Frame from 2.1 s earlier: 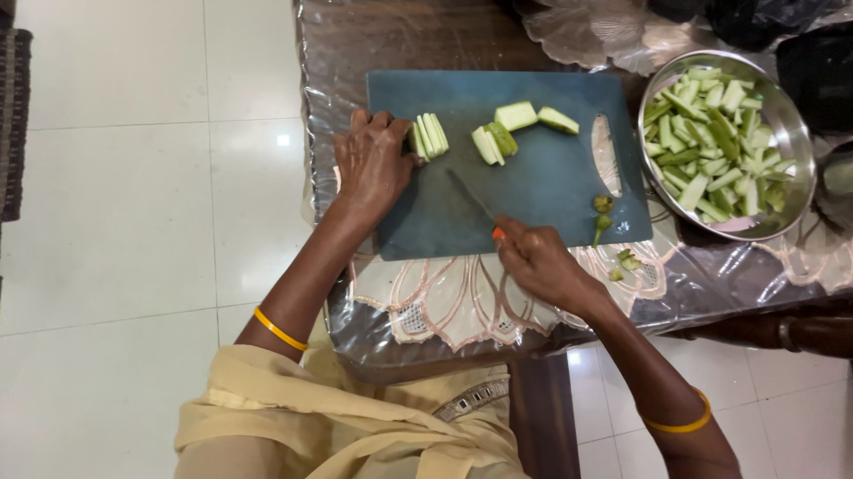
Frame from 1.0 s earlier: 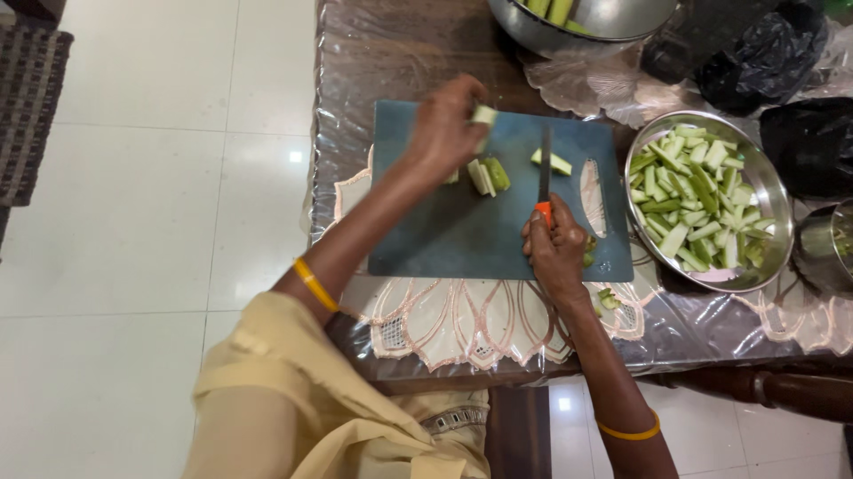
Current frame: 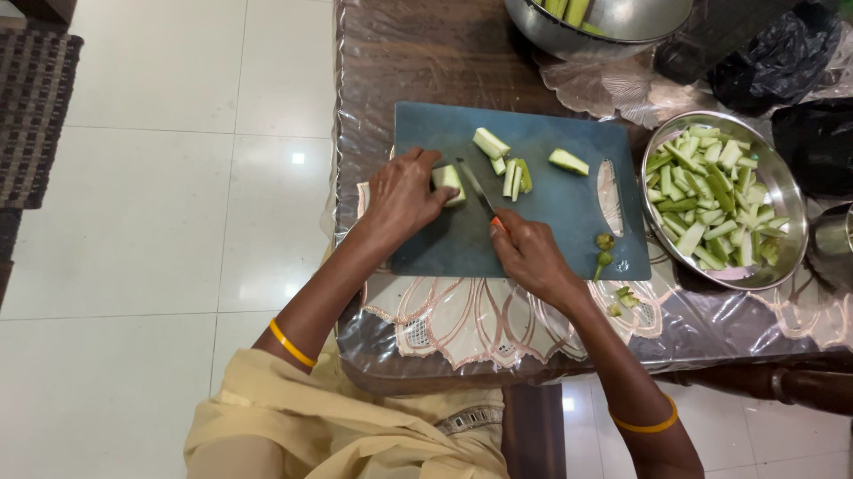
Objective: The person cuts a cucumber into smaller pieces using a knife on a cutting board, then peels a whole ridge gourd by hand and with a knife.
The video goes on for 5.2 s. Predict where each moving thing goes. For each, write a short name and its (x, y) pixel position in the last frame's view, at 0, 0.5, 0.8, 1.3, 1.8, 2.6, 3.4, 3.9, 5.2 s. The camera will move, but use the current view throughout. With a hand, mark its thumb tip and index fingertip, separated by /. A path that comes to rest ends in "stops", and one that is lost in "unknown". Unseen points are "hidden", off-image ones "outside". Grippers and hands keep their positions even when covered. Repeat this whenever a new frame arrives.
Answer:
knife with orange handle: (489, 209) (476, 202) (475, 191) (508, 229) (474, 192) (474, 195) (491, 218) (470, 201) (565, 158)
thick gourd chunk: (449, 185) (451, 179) (454, 174) (456, 174) (456, 174) (460, 175) (459, 179) (459, 176) (485, 173)
left hand: (452, 192)/(436, 160) (454, 199)/(441, 163) (455, 194)/(441, 162) (456, 197)/(442, 158) (456, 198)/(442, 159) (456, 200)/(444, 160) (455, 202)/(444, 166) (456, 204)/(443, 165) (479, 188)/(467, 168)
right hand: (499, 230)/(495, 218) (485, 219)/(482, 211) (482, 207)/(487, 210) (515, 252)/(512, 240) (480, 210)/(483, 210) (479, 214)/(484, 216) (496, 242)/(497, 237) (474, 215)/(479, 218) (558, 176)/(557, 164)

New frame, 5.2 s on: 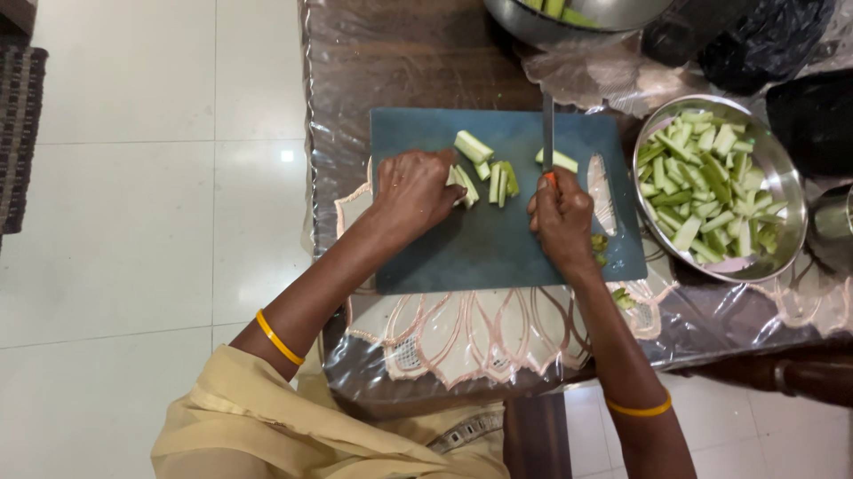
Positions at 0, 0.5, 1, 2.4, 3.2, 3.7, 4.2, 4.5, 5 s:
knife with orange handle: (548, 158) (619, 153) (528, 180) (442, 203) (456, 220) (451, 206) (444, 201) (481, 250) (444, 203)
thick gourd chunk: (461, 185) (460, 166) stops
tapered gourd chunk: (558, 161) (504, 150) (442, 137) (419, 191) (421, 187) stops
left hand: (460, 193)/(447, 173) (554, 157)/(558, 153) (448, 153)/(435, 114) (429, 213)/(408, 168) (427, 210)/(407, 177) (427, 210)/(408, 171) stops
right hand: (542, 178)/(540, 165) (611, 162)/(599, 156) (534, 194)/(533, 174) (449, 217)/(457, 228) (465, 241)/(475, 247) (458, 222)/(467, 236) (451, 218)/(462, 227) (493, 272)/(499, 281) (448, 220)/(455, 236)

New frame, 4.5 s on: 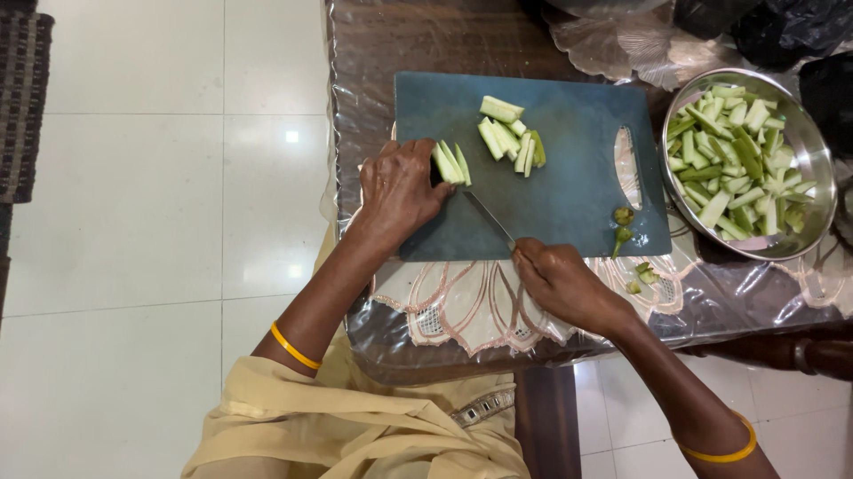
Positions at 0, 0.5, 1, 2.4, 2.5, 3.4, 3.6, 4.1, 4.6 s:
knife with orange handle: (504, 233) (467, 183) (470, 180) (474, 200) (477, 206) (461, 186) (459, 184) (456, 184) (470, 199)
right hand: (517, 256)/(522, 266) (471, 201)/(478, 218) (476, 200)/(475, 213) (480, 221)/(488, 233) (484, 229)/(491, 242) (470, 203)/(471, 220) (465, 203)/(469, 221) (462, 202)/(466, 219) (473, 215)/(483, 223)

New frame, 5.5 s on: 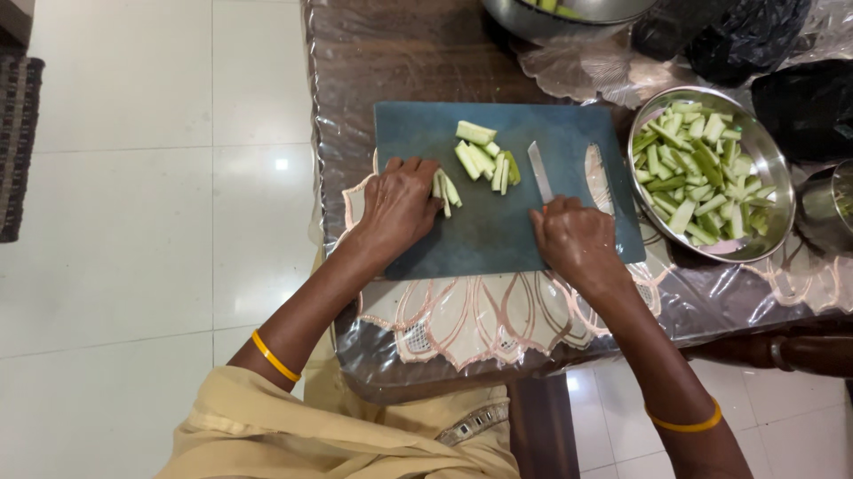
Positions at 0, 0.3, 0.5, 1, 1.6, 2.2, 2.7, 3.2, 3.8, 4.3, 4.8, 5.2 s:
bunch of pale gourd slices: (476, 133) (476, 133) (477, 129) (467, 142) (585, 91) hidden hidden hidden hidden hidden hidden hidden
bunch of green-skinned gourd slices: (505, 170) (498, 170) (499, 174) (469, 178) (563, 140) hidden hidden hidden hidden hidden hidden hidden
thick gourd chunk: (475, 160) (474, 158) (472, 160) (464, 175) (557, 123) hidden hidden hidden hidden hidden hidden hidden
tapered gourd chunk: (446, 190) (447, 191) (445, 192) (458, 202) (539, 161) hidden hidden hidden hidden hidden hidden hidden
pale gourd strip: hidden hidden hidden hidden hidden (482, 196) (482, 196) (482, 196) (463, 204) (516, 209) hidden hidden
left hand: (436, 204)/(434, 170) (439, 210)/(430, 155) (438, 212)/(429, 172) (450, 181)/(449, 139) (544, 150)/(548, 103) (713, 163)/(717, 124) (555, 136)/(565, 112) (461, 98)/(463, 82) (487, 114)/(486, 98) (510, 127)/(512, 110) (514, 139)/(519, 121) (524, 143)/(527, 127)
right hand: (534, 213)/(557, 215) (480, 145)/(502, 138) (471, 146)/(495, 134) (457, 165)/(461, 149) (550, 127)/(548, 115) (738, 154)/(756, 146) (712, 189)/(724, 173) (507, 201)/(505, 188) (466, 215)/(465, 205) (512, 218)/(507, 203) (508, 242)/(501, 232) (502, 223)/(507, 217)

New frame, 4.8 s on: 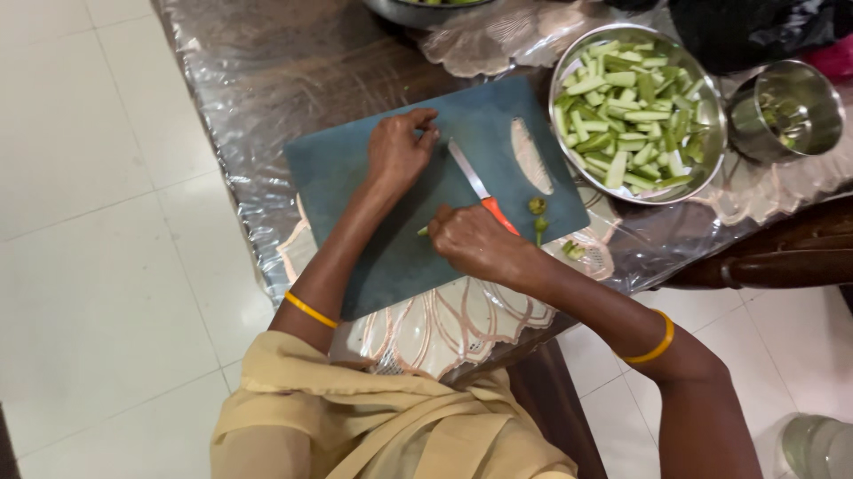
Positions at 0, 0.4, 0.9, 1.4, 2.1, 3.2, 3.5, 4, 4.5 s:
knife with orange handle: (486, 198) (486, 198) (486, 198) (486, 198) (486, 198) (486, 198) (486, 198) (494, 190) (542, 167)
long whole peeled ridge gourd: outside outside outside outside outside outside (381, 101) (435, 153) (469, 182)
left hand: (435, 132)/(434, 110) (444, 135)/(444, 116) (457, 150)/(459, 131) (453, 149)/(456, 128) (441, 144)/(440, 113) (361, 72)/(369, 47) (376, 41)/(378, 10) (467, 155)/(454, 125) (507, 172)/(518, 142)
right hand: (454, 240)/(446, 232) (446, 222)/(449, 214) (645, 123)/(653, 126) (658, 100)/(663, 96) (580, 46)/(578, 30) (446, 81)/(452, 26) (443, 170)/(448, 144) (496, 206)/(504, 201) (556, 179)/(536, 170)

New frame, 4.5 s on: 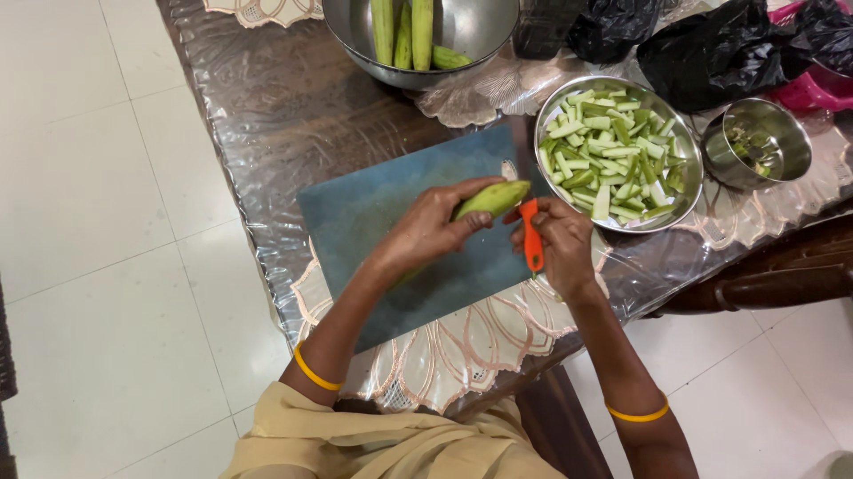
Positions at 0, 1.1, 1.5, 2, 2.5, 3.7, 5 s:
knife with orange handle: (526, 206) (540, 213) (540, 205) (543, 203) (553, 228) (517, 205) (518, 198)
long whole peeled ridge gourd: (456, 224) (477, 222) (474, 216) (467, 242) (426, 202) (465, 201) (471, 235)
left hand: (490, 214)/(500, 185) (500, 243)/(528, 209) (501, 227)/(525, 199) (503, 235)/(519, 194) (400, 144)/(418, 143) (486, 229)/(501, 176) (500, 238)/(491, 212)
right hand: (540, 216)/(522, 209) (517, 240)/(529, 219) (528, 223)/(532, 219) (555, 206)/(529, 225) (590, 213)/(544, 245) (502, 224)/(513, 208) (510, 199)/(522, 202)

